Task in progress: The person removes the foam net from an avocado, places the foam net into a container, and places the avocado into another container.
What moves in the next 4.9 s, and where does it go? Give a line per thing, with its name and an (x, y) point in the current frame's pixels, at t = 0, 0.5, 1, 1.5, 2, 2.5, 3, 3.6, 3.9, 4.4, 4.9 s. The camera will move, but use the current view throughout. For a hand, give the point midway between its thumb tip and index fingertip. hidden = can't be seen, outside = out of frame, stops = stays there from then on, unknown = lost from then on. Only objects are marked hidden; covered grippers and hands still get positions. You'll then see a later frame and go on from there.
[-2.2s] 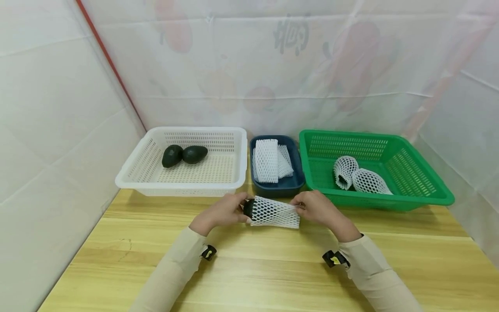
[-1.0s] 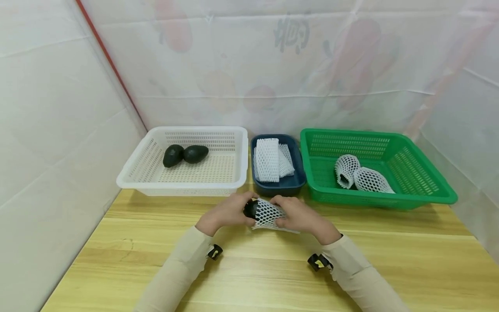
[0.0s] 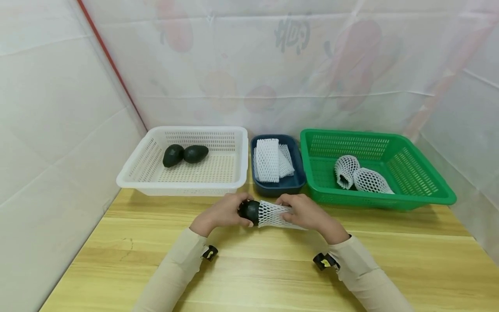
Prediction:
dark green avocado: (253, 211) (258, 212) (257, 212) (250, 211) (247, 211) (239, 210) (231, 209) (222, 208) (219, 208) stops
white foam net: (277, 215) (272, 216) (273, 216) (283, 215) (287, 215) (285, 199) (288, 180) (292, 161) stops
left hand: (257, 216) (264, 216) (264, 217) (255, 213) (251, 214) (244, 214) (236, 212) (228, 211) (225, 211) stops
right hand: (281, 213) (273, 216) (276, 214) (287, 213) (289, 211) (290, 194) (294, 170) (303, 150) (302, 150) (300, 159) (298, 172)

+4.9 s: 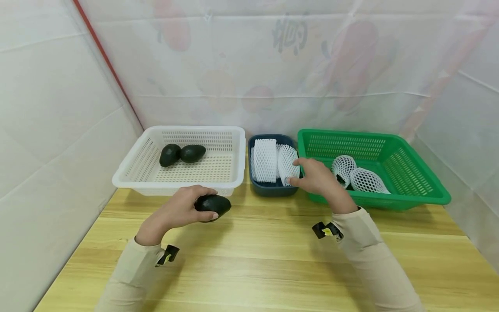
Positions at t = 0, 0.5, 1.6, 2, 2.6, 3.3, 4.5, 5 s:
dark green avocado: (213, 205) (213, 201) (205, 177) (201, 172) (200, 164) (204, 171) (199, 177) (199, 177)
left hand: (220, 208) (219, 203) (210, 177) (206, 172) (205, 164) (205, 170) (240, 189) (250, 194)
right hand: (295, 172) (287, 181) (267, 195) (259, 196) (252, 191) (250, 193) (273, 191) (280, 191)

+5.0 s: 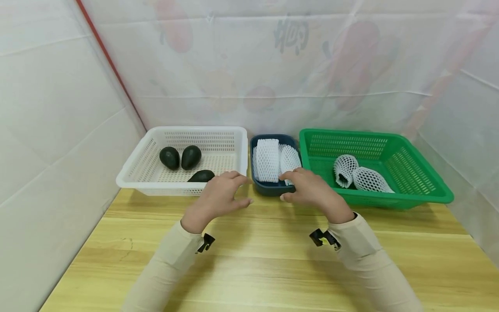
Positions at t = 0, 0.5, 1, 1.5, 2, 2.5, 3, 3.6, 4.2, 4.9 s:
left hand: (254, 193) (267, 200) (277, 202) (284, 203) (290, 205) (297, 208) (303, 213) (308, 215) (312, 217) (313, 212)
right hand: (284, 190) (295, 180) (306, 178) (318, 173) (328, 173) (341, 173) (353, 171) (366, 172) (371, 178) (370, 171)

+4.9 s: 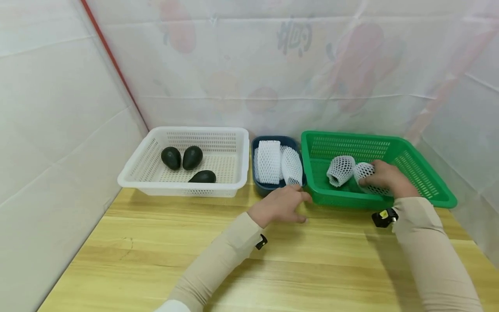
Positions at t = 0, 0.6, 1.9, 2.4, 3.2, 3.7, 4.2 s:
dark green avocado: (368, 177) (367, 176) (346, 168) (330, 176) (307, 186) (295, 198) (284, 206)
white foam net: (368, 177) (368, 175) (344, 168) (327, 176) (305, 185) (293, 198) (282, 206)
left hand: (314, 215) (312, 215) (278, 209) (268, 212) (256, 214) (246, 213) (232, 214)
right hand: (372, 174) (371, 173) (347, 167) (331, 176) (310, 187) (296, 199) (284, 207)

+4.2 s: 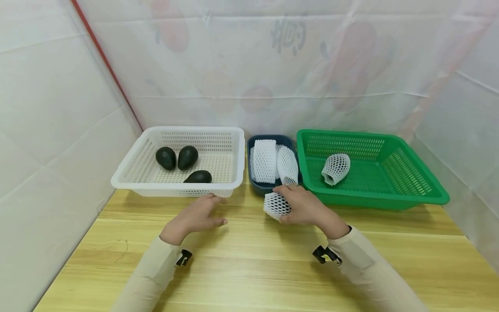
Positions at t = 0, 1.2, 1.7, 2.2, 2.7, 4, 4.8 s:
left hand: (229, 214) (224, 214) (235, 213) (252, 211) (259, 206) (267, 207) (271, 212)
right hand: (281, 206) (275, 207) (283, 205) (290, 208) (299, 207) (303, 208) (302, 211)

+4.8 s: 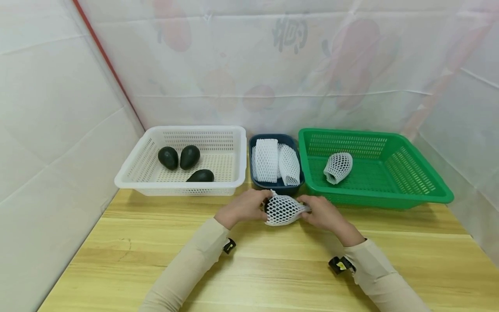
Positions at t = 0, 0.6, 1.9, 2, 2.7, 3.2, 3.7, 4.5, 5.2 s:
dark green avocado: (280, 209) (277, 209) (266, 208) (265, 207) (266, 207) (265, 207) (261, 208) (261, 209) (267, 209)
right hand: (304, 210) (307, 212) (309, 210) (306, 209) (288, 211) (288, 211) (293, 210) (293, 211) (281, 212)

